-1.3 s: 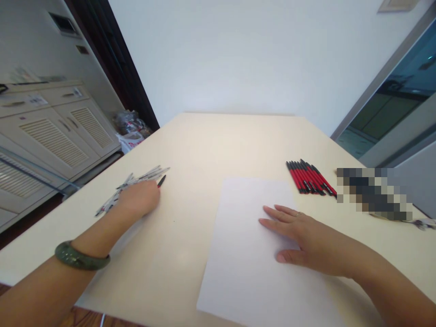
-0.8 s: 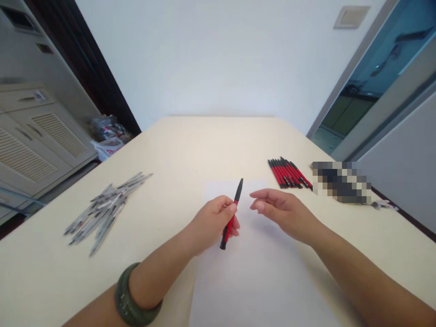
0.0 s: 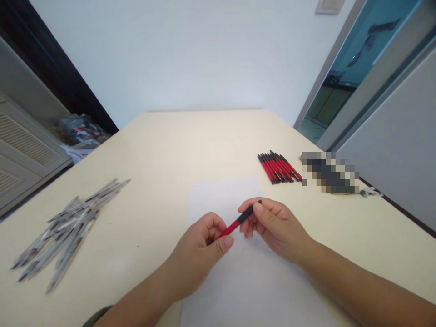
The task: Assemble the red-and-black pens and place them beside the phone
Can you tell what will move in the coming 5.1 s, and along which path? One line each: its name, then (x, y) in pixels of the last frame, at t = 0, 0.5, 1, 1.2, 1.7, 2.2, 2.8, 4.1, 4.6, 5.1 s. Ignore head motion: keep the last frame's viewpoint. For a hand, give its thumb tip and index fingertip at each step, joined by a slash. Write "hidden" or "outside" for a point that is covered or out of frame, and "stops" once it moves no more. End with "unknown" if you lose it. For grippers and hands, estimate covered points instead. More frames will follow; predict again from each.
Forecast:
red pen barrel: (223, 234) (220, 238) (226, 228) (226, 228) (220, 235) (220, 234) (226, 237) (229, 233) (223, 266) (191, 248)
black pen grip tip: (249, 212) (247, 212) (247, 210) (247, 210) (248, 208) (247, 210) (247, 211) (263, 182) (209, 205) (207, 206)
thin ink refill: hidden hidden hidden hidden hidden hidden hidden (240, 220) (246, 241) (207, 200)
small metal spring: hidden hidden hidden hidden hidden hidden hidden (249, 210) (259, 230) (208, 187)
left hand: (234, 236)/(227, 240) (234, 239)/(228, 240) (228, 228)/(225, 242) (229, 232)/(226, 243) (231, 233)/(229, 234) (229, 232)/(227, 244) (227, 227)/(231, 250) (231, 231)/(239, 236) (238, 246)/(245, 253) (206, 211)/(214, 213)
right hand: (254, 208)/(241, 211) (256, 205)/(243, 211) (256, 201)/(242, 208) (256, 201)/(243, 207) (257, 199)/(243, 206) (256, 201)/(243, 208) (255, 203)/(243, 210) (267, 182)/(261, 181) (214, 207)/(211, 203) (222, 189)/(221, 192)

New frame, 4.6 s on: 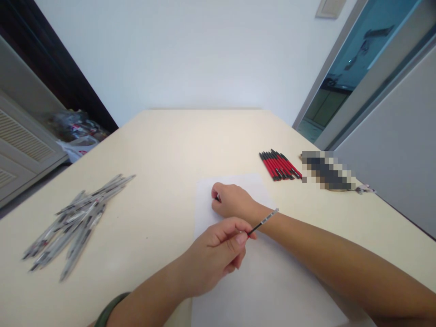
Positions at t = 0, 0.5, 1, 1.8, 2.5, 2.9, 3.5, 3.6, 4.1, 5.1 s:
red pen barrel: (238, 247) (210, 232) (212, 231) (204, 231) (210, 238) (213, 240) (211, 236) (211, 236) (208, 216) (259, 200)
thin ink refill: (255, 229) (216, 193) (222, 195) (210, 190) (223, 193) (229, 189) (248, 205) stops
small metal spring: (269, 217) (219, 179) (226, 185) (231, 196) (233, 201) stops
left hand: (248, 233)/(254, 240) (215, 203)/(222, 205) (220, 205)/(227, 208) (211, 201)/(215, 203) (218, 205)/(225, 208) (221, 207)/(229, 211) (215, 203)/(223, 212) (215, 203)/(222, 212) (200, 196)/(203, 200) (194, 192)/(200, 193)
right hand: (220, 201)/(216, 197) (228, 183)/(227, 186) (231, 182)/(231, 186) (237, 198)/(239, 203) (229, 189)/(229, 196) (235, 178)/(237, 187) (243, 194)/(252, 200) (241, 193)/(252, 200) (212, 221)/(219, 230) (266, 190)/(279, 205)

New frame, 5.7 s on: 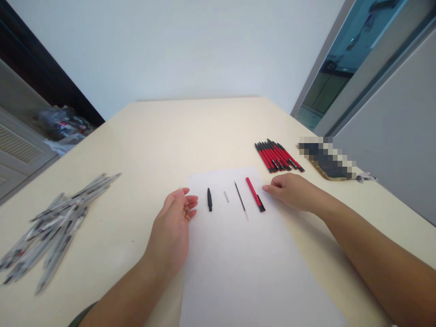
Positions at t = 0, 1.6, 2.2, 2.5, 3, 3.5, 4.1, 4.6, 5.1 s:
red pen barrel: (255, 194) (255, 194) (255, 194) (253, 194) (257, 193) (232, 224) (216, 233) (217, 232) (225, 223)
thin ink refill: (241, 200) (241, 200) (241, 200) (241, 200) (241, 200) (241, 200) (241, 200) (241, 190) (247, 186)
left hand: (181, 191)/(190, 191) (192, 192)/(189, 192) (197, 201)/(198, 202) (197, 201)/(198, 204) (200, 204)/(201, 206) (229, 218)/(237, 220) (225, 222)/(221, 237) (227, 223)/(221, 241) (230, 225)/(235, 231)
right hand: (265, 187)/(279, 196) (264, 187)/(275, 196) (256, 192)/(266, 198) (255, 197)/(263, 202) (262, 196)/(267, 203) (237, 226)/(243, 239) (242, 195)/(246, 196) (247, 194)/(248, 197) (248, 182)/(251, 183)

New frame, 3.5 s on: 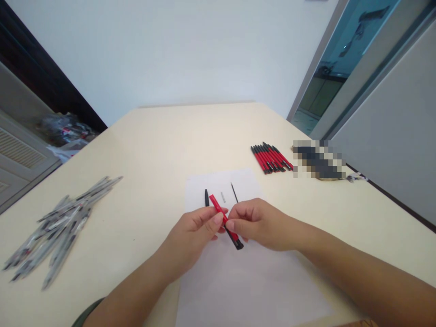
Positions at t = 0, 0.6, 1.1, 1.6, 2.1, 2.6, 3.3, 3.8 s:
red pen barrel: (226, 222) (211, 230) (212, 229) (220, 221) stops
thin ink refill: (235, 194) (237, 200) (236, 190) (239, 185) (234, 194) (229, 198) stops
small metal spring: (223, 197) (223, 197) (223, 197) (223, 197) (223, 197) (223, 197) (238, 182) (241, 173)
left hand: (222, 215)/(231, 217) (220, 220)/(216, 235) (221, 220)/(217, 238) (224, 221)/(230, 229) (224, 223)/(229, 230) (222, 222)/(229, 224) stops
right hand: (231, 223)/(237, 235) (237, 195)/(242, 196) (242, 194)/(244, 197) (241, 182)/(244, 183) (236, 193)/(238, 193) (234, 195)/(224, 195) (239, 186)/(234, 188) (246, 163)/(244, 165)

